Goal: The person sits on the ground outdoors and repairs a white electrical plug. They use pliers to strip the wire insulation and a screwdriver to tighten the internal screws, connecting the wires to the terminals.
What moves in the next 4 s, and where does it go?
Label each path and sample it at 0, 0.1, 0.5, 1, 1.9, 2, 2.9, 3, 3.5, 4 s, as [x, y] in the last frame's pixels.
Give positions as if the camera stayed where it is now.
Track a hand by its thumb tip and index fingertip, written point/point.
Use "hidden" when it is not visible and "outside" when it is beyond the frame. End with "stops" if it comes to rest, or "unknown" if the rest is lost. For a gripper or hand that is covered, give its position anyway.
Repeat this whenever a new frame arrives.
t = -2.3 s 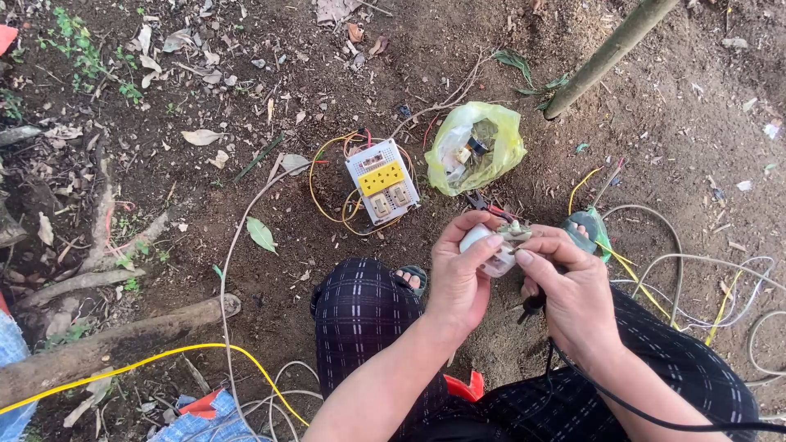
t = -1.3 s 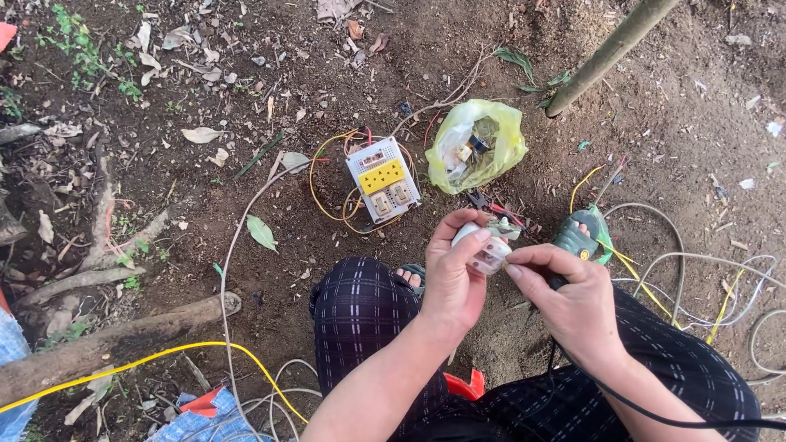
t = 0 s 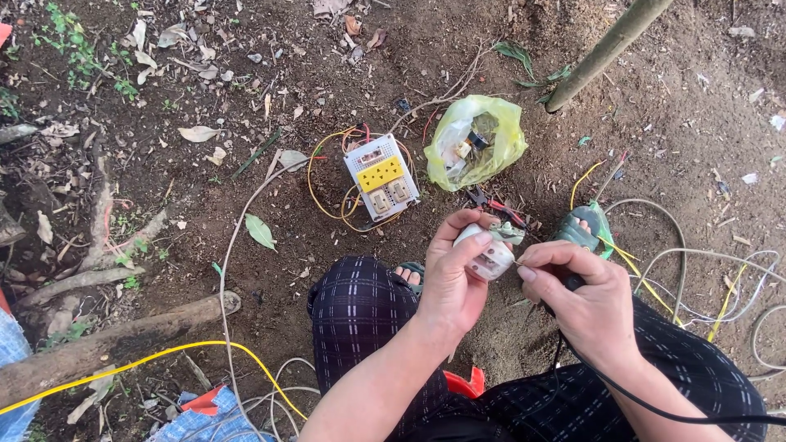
white electrical plug body: [486, 253] [486, 253] [486, 253] [485, 255] [488, 270] [484, 269] [358, 231] [358, 219] [354, 219] [372, 222]
small pale green plastic insert: [507, 233] [508, 233] [509, 235] [508, 234] [497, 240] [492, 240] [351, 207] [354, 195] [352, 185] [352, 185]
black-handled screwdriver: [569, 284] [568, 286] [563, 286] [555, 292] [550, 289] [551, 286] hidden hidden hidden hidden
left hand: [487, 241]/[472, 216] [486, 242]/[473, 217] [489, 243]/[477, 218] [489, 243]/[475, 220] [481, 247]/[472, 230] [476, 248]/[466, 228] [351, 215]/[343, 212] [361, 210]/[355, 204] [357, 208]/[340, 207] [360, 225]/[350, 214]
right hand: [526, 280]/[527, 267] [524, 283]/[528, 263] [520, 282]/[517, 270] [527, 277]/[520, 265] [521, 290]/[526, 279] [522, 290]/[529, 279] [416, 226]/[413, 221] [408, 220]/[407, 216] [386, 204]/[384, 199] [389, 206]/[389, 191]

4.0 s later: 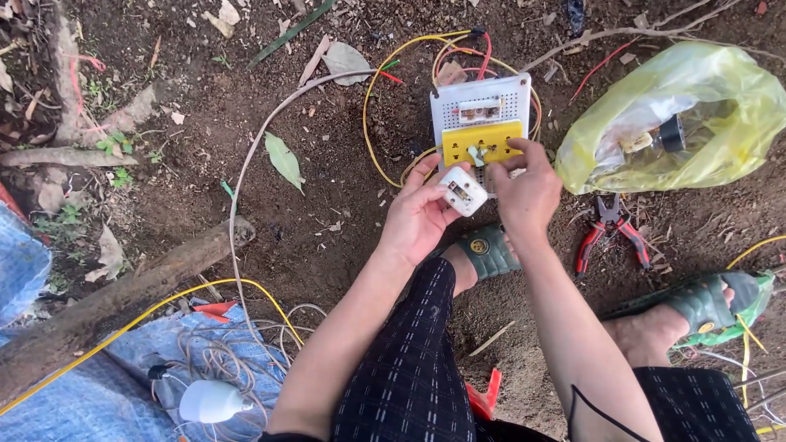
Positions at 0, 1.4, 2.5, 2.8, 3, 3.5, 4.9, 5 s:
white electrical plug body: [462, 192] [472, 212] [486, 226] [483, 225] [482, 225] [475, 219] [482, 223] [482, 223]
left hand: [442, 189]/[435, 159] [462, 234]/[473, 184] [466, 240]/[478, 193] [467, 240]/[478, 192] [468, 242]/[478, 193] [464, 239]/[472, 189] [464, 248]/[475, 189] [465, 248]/[476, 189]
right hand: [498, 168]/[511, 144] [503, 145]/[503, 146] [504, 232]/[500, 218] [499, 228]/[497, 216] [500, 229]/[492, 216] [489, 218]/[488, 211] [509, 235]/[512, 223] [507, 236]/[508, 224]

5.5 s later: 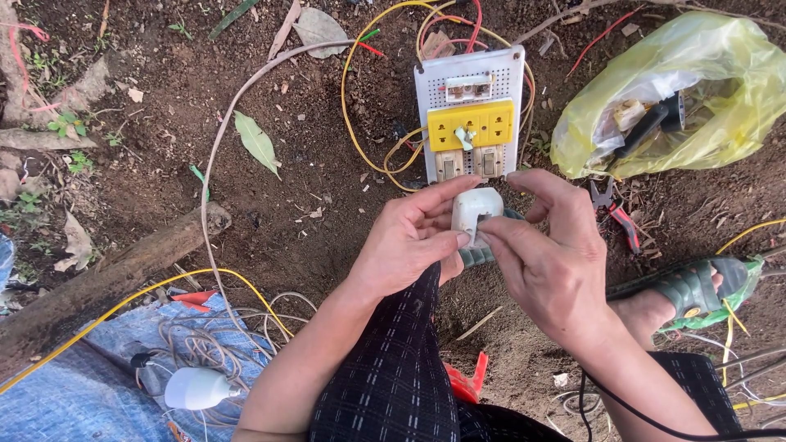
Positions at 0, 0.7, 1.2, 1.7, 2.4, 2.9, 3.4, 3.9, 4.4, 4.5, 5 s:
white electrical plug body: [475, 215] [461, 205] [456, 207] [457, 210] [462, 208] [458, 205] [468, 204] [470, 206] [464, 204] [462, 203] [467, 210]
left hand: [461, 248]/[476, 183] [452, 232]/[460, 174] [451, 227]/[455, 174] [451, 223]/[456, 174] [454, 221]/[458, 168] [451, 221]/[456, 164] [456, 220]/[463, 166] [458, 223]/[464, 173] stops
right hand: [487, 228]/[489, 218] [475, 210]/[476, 201] [470, 201]/[469, 206] [471, 206]/[469, 206] [475, 207]/[471, 207] [471, 202]/[470, 205] [512, 208]/[504, 197] [491, 217]/[490, 216] [482, 197]/[483, 213] [478, 198]/[480, 214] [492, 208]/[494, 217]

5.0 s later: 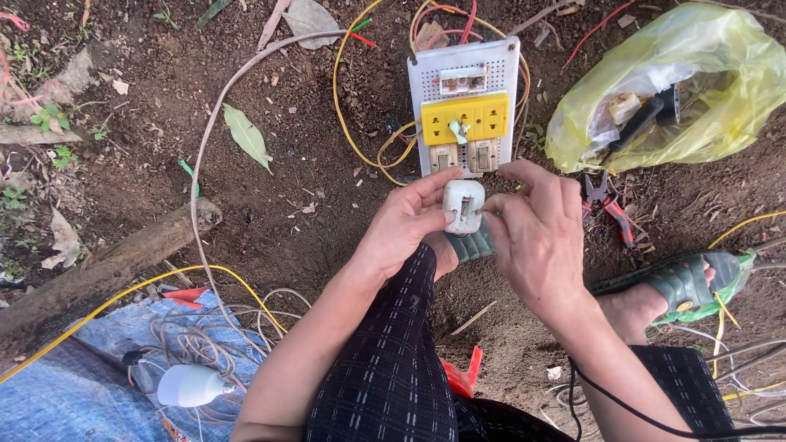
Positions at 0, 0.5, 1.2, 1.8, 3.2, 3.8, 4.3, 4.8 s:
left hand: [454, 218]/[462, 170] [455, 218]/[462, 167] [454, 220]/[461, 170] [457, 223]/[468, 171] [447, 209]/[453, 157] [447, 209]/[453, 158] [450, 231]/[458, 175] [453, 237]/[463, 189]
right hand: [488, 205]/[490, 214] [474, 209]/[480, 219] [473, 208]/[479, 213] [478, 212]/[479, 220] [513, 190]/[511, 187] [518, 209]/[517, 208] [501, 224]/[500, 219] [497, 230]/[490, 225]

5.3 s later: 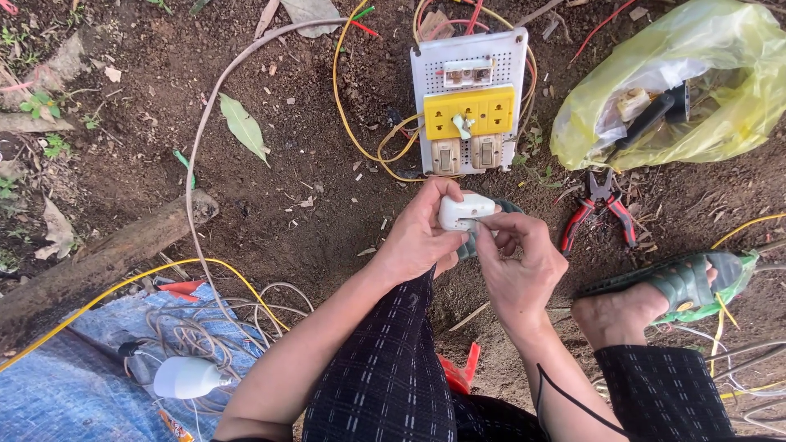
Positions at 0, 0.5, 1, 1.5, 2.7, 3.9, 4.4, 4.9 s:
white electrical plug body: [465, 211] [458, 203] [449, 195] [440, 189] [452, 204] [460, 211] stops
left hand: [462, 237]/[460, 200] [459, 226]/[444, 195] [452, 214]/[437, 192] [446, 206]/[432, 185] [459, 226]/[437, 191] [463, 235]/[450, 200] stops
right hand: [484, 222]/[495, 221] [474, 213]/[491, 209] [464, 207]/[485, 194] [453, 202]/[478, 189] [492, 207]/[512, 193] [468, 224]/[471, 197] [470, 223]/[474, 195] [471, 229]/[469, 218]

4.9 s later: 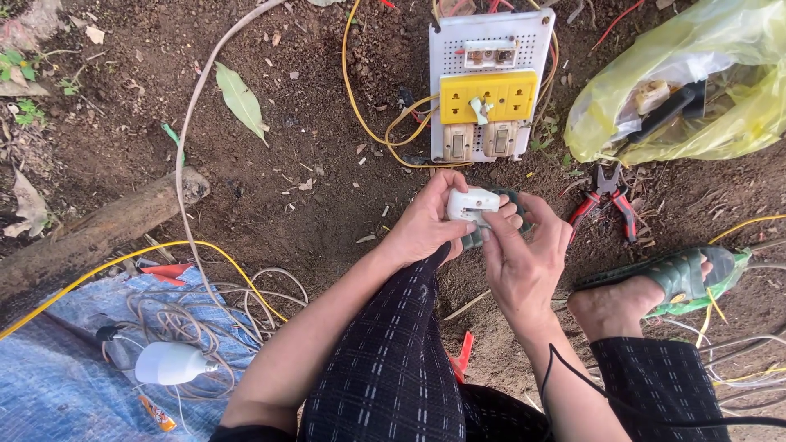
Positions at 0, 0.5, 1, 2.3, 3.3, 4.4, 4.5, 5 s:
left hand: [476, 229]/[465, 190] [472, 231]/[465, 192] [470, 230]/[465, 192] [473, 236]/[471, 194] [466, 235]/[481, 202] [456, 231]/[475, 190] stops
right hand: [487, 222]/[486, 211] [467, 229]/[479, 210] [463, 234]/[478, 212] [501, 220]/[508, 203] [502, 218]/[507, 207] [501, 225]/[501, 217] [492, 234]/[486, 224] [464, 235]/[475, 216]

